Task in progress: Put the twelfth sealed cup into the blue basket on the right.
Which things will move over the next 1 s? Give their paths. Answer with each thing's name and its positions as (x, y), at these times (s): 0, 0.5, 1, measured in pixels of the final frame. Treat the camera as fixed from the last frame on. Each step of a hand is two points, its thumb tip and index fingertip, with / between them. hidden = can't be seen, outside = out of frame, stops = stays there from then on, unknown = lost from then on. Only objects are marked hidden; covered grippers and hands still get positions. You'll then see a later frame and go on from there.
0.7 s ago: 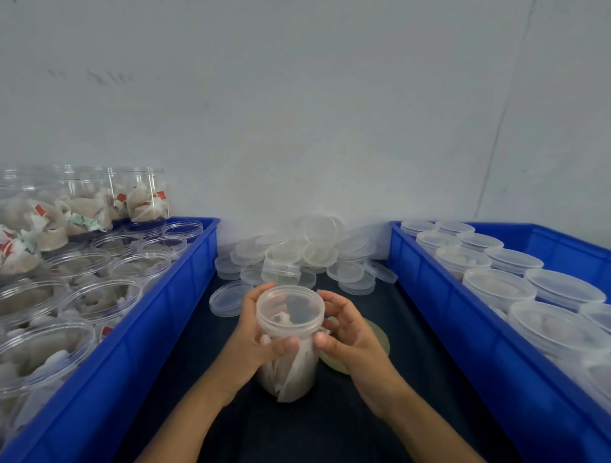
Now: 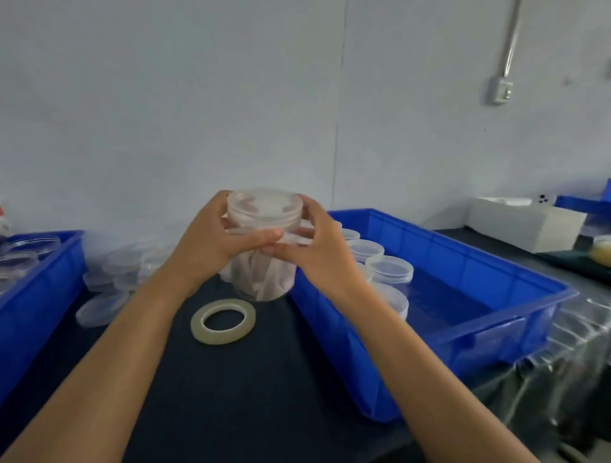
clear lidded plastic cup with paper-wrapped contents: (264, 243) (453, 260) (435, 304)
left hand: (286, 242)/(261, 201) (467, 257)/(423, 211) (451, 308)/(412, 288)
right hand: (256, 249)/(284, 198) (445, 257)/(456, 212) (430, 322)/(431, 287)

